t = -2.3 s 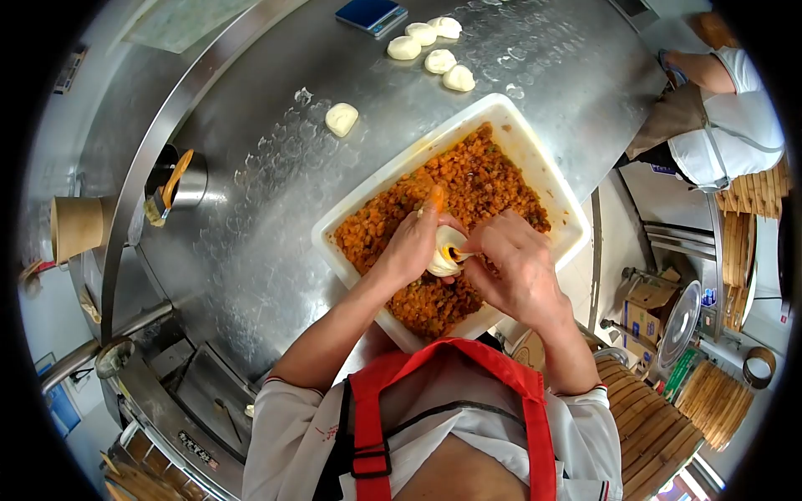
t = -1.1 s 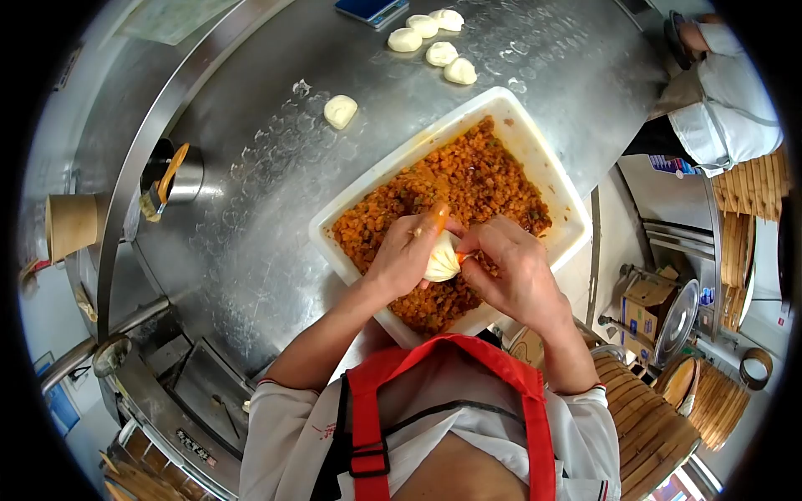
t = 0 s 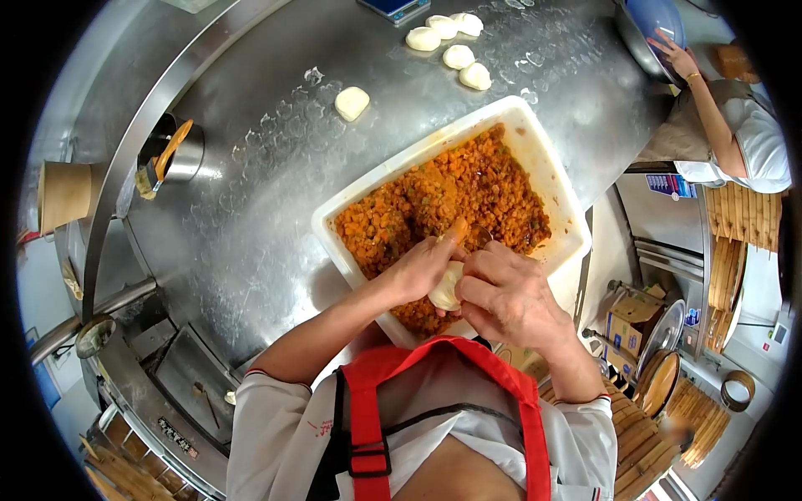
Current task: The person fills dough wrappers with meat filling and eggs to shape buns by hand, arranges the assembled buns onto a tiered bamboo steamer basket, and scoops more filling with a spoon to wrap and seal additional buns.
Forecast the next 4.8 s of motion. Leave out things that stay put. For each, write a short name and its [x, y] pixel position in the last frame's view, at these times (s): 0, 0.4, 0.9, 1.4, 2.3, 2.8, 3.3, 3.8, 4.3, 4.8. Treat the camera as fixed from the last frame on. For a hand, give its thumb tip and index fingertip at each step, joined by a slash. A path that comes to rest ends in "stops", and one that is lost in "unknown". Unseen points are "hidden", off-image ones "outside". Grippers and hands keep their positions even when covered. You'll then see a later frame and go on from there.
pleated filled bun: [447, 286] [450, 295] [417, 277] [418, 263] [425, 253] [434, 261] [486, 332] [587, 476] outside outside
left hand: [456, 225]/[468, 271] [441, 235]/[472, 284] [393, 224]/[445, 265] [389, 211]/[446, 247] [386, 199]/[449, 229] [397, 197]/[474, 224] [451, 259]/[491, 237] [586, 376]/[577, 360] [593, 402]/[585, 386] [609, 426]/[603, 414]
right hand: [471, 303]/[468, 293] [483, 318]/[464, 289] [455, 223]/[457, 207] [467, 220]/[463, 210] [469, 251]/[460, 233] [508, 240]/[517, 212] [474, 354]/[525, 292] [567, 484]/[610, 460] outside outside

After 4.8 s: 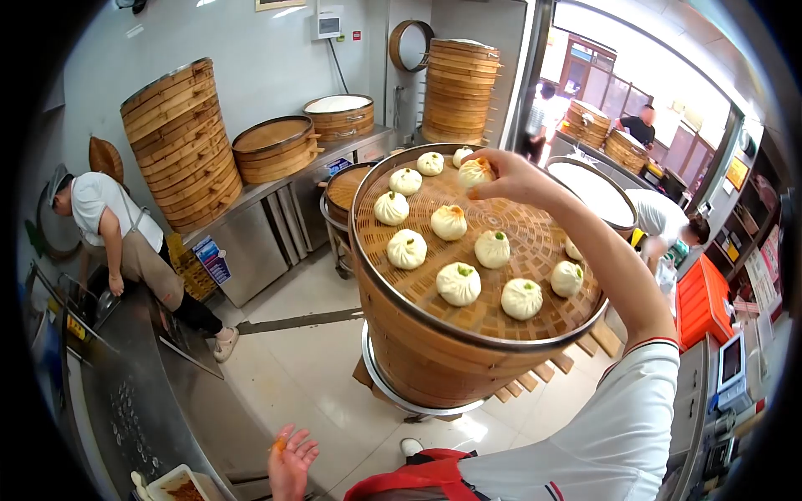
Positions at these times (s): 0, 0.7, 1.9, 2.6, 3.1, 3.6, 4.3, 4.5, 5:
pleated filled bun: [475, 174] [446, 185] hidden hidden hidden hidden hidden hidden hidden
left hand: [277, 437]/[292, 425] [295, 400]/[306, 394] outside/[240, 498] unknown
right hand: [474, 196]/[466, 166] [445, 200]/[440, 175] [160, 425]/[121, 398] unknown

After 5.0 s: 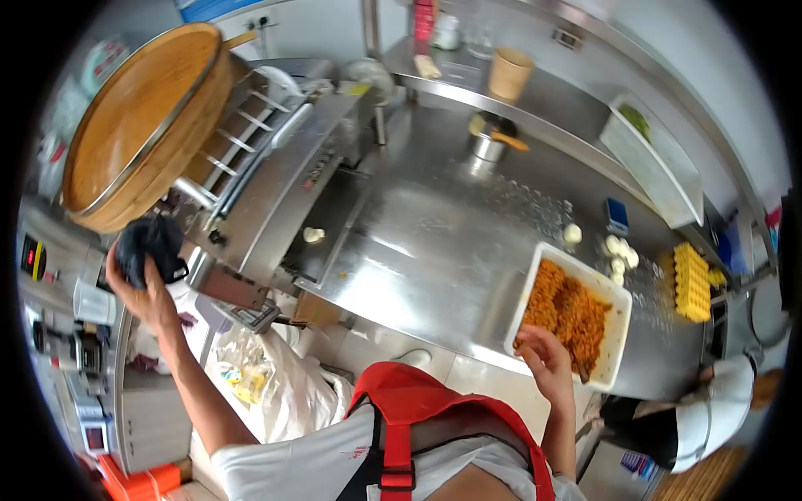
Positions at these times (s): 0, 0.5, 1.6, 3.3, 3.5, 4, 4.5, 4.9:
dark gray and blue cloth: [150, 248] [166, 250] [170, 248] hidden hidden hidden hidden hidden
empty bamboo steamer tray: [145, 125] [145, 125] [143, 126] [308, 131] [478, 258] [643, 415] [656, 426] [649, 396]
left hand: [143, 252]/[119, 241] [171, 246]/[141, 230] [133, 234]/[130, 217] [133, 292]/[143, 237] [216, 352]/[231, 277] [633, 408]/[654, 361] [667, 384]/[669, 377] [653, 350]/[651, 343]
right hand: [523, 351]/[525, 328] [500, 359]/[497, 341] [494, 414]/[493, 395] [445, 336]/[477, 271] [548, 440]/[566, 386] outside outside/[610, 498] [638, 463]/[630, 460]

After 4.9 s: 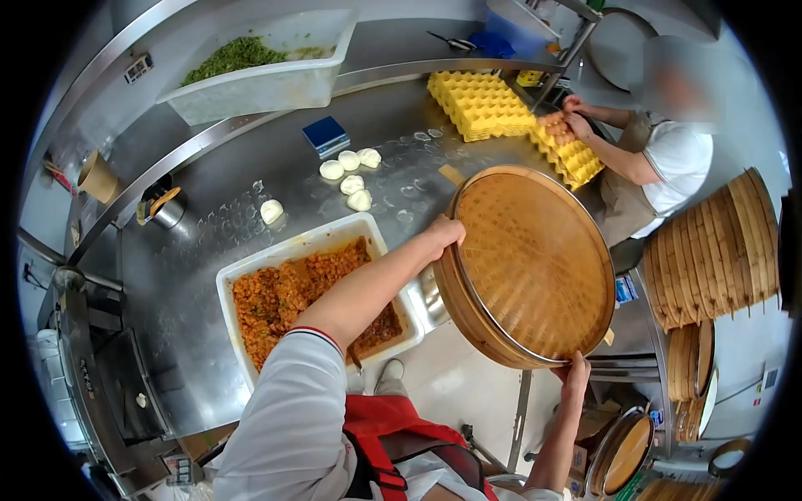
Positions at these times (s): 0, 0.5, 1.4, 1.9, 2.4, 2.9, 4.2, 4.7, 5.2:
white dough wrapper: hidden hidden [289, 218] [236, 253] [217, 295] hidden [216, 298] stops
metal spoon: [353, 354] [353, 354] [353, 354] [344, 335] [339, 312] [343, 299] [377, 269] [348, 306] [336, 316]
empty bamboo steamer tray: [526, 267] [504, 221] stops
left hand: [459, 238]/[457, 227] [415, 197]/[413, 186] [282, 220]/[275, 206] [225, 241]/[229, 234] [209, 291]/[207, 278] [213, 277]/[210, 260] [212, 269]/[207, 252] [211, 268]/[202, 250] [201, 291]/[197, 291]
right hand: [576, 350]/[565, 350] [564, 314]/[559, 311] [461, 361]/[462, 354] [344, 346]/[345, 333] [340, 335]/[338, 323] [343, 308]/[338, 298] [374, 277]/[369, 265] [345, 312]/[345, 302] [333, 318]/[333, 307]

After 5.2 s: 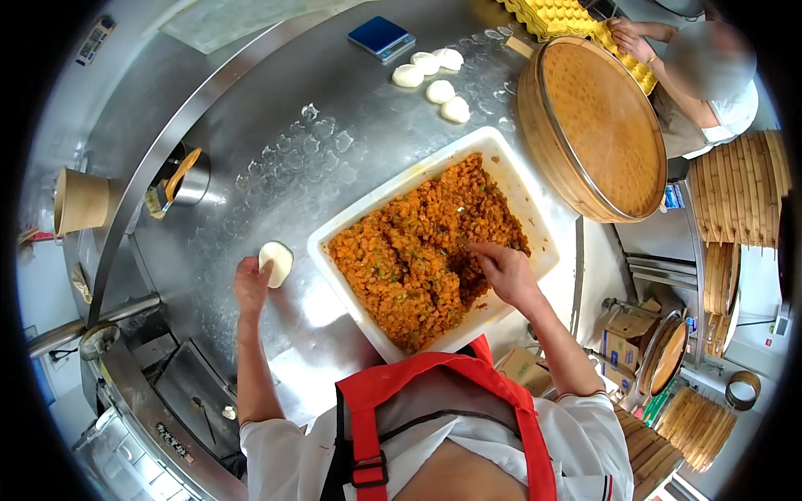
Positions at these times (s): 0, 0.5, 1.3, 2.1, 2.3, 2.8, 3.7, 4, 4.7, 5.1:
white dough wrapper: [274, 263] [263, 270] [404, 233] [412, 234] [403, 239] [392, 243] [401, 238] [416, 241] [428, 242] [439, 249]
metal spoon: [465, 250] [467, 255] [486, 256] [479, 199] [459, 207] [468, 209] [471, 230] [464, 248] [486, 281] [461, 297]
left hand: [268, 264]/[262, 265] [252, 262]/[255, 252] [398, 218]/[403, 200] [416, 232]/[409, 201] [410, 232]/[404, 205] [397, 236]/[391, 207] [394, 221]/[400, 203] [425, 233]/[419, 209] [438, 248]/[430, 208] [451, 259]/[441, 213]
right hand: [483, 259]/[475, 246] [483, 265]/[471, 256] [510, 277]/[495, 264] [498, 231]/[495, 214] [479, 232]/[473, 216] [487, 234]/[481, 219] [506, 259]/[490, 243] [509, 277]/[495, 259] [495, 281]/[497, 261] [468, 258]/[471, 248]

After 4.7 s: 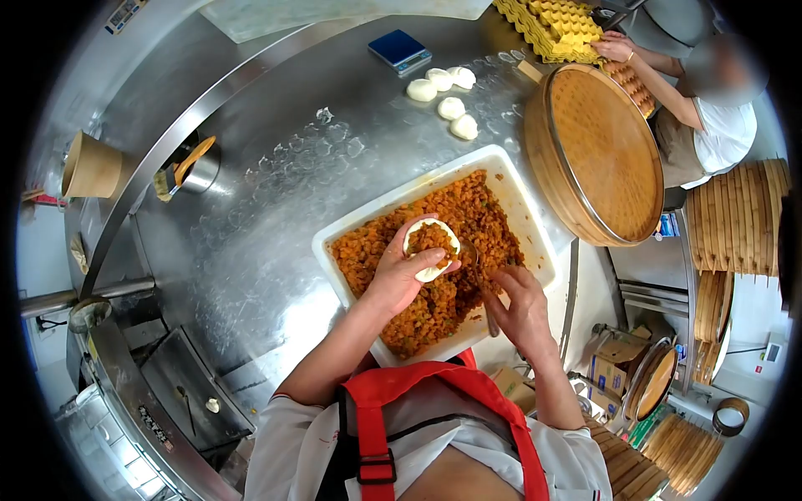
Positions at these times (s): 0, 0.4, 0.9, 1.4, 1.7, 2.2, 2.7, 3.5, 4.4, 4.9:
white dough wrapper: [431, 248] [442, 254] [438, 243] [433, 239] [435, 241] [441, 245] [447, 246] [449, 253] stops
metal spoon: [484, 291] [459, 304] stops
left hand: [441, 254]/[436, 216] [453, 265]/[446, 221] [452, 255]/[440, 209] [448, 247]/[425, 206] [447, 252]/[423, 210] [445, 260]/[432, 214] [451, 251]/[445, 219] [460, 256]/[462, 224] [454, 256]/[463, 220] [451, 263]/[460, 221]
right hand: [493, 290]/[495, 272] [469, 265]/[473, 255] [483, 262]/[484, 252] [450, 264]/[450, 264] [468, 257]/[475, 246] [479, 254]/[485, 246] [482, 252]/[485, 245] [475, 255]/[474, 245] [481, 254]/[482, 241] [476, 258]/[476, 244]

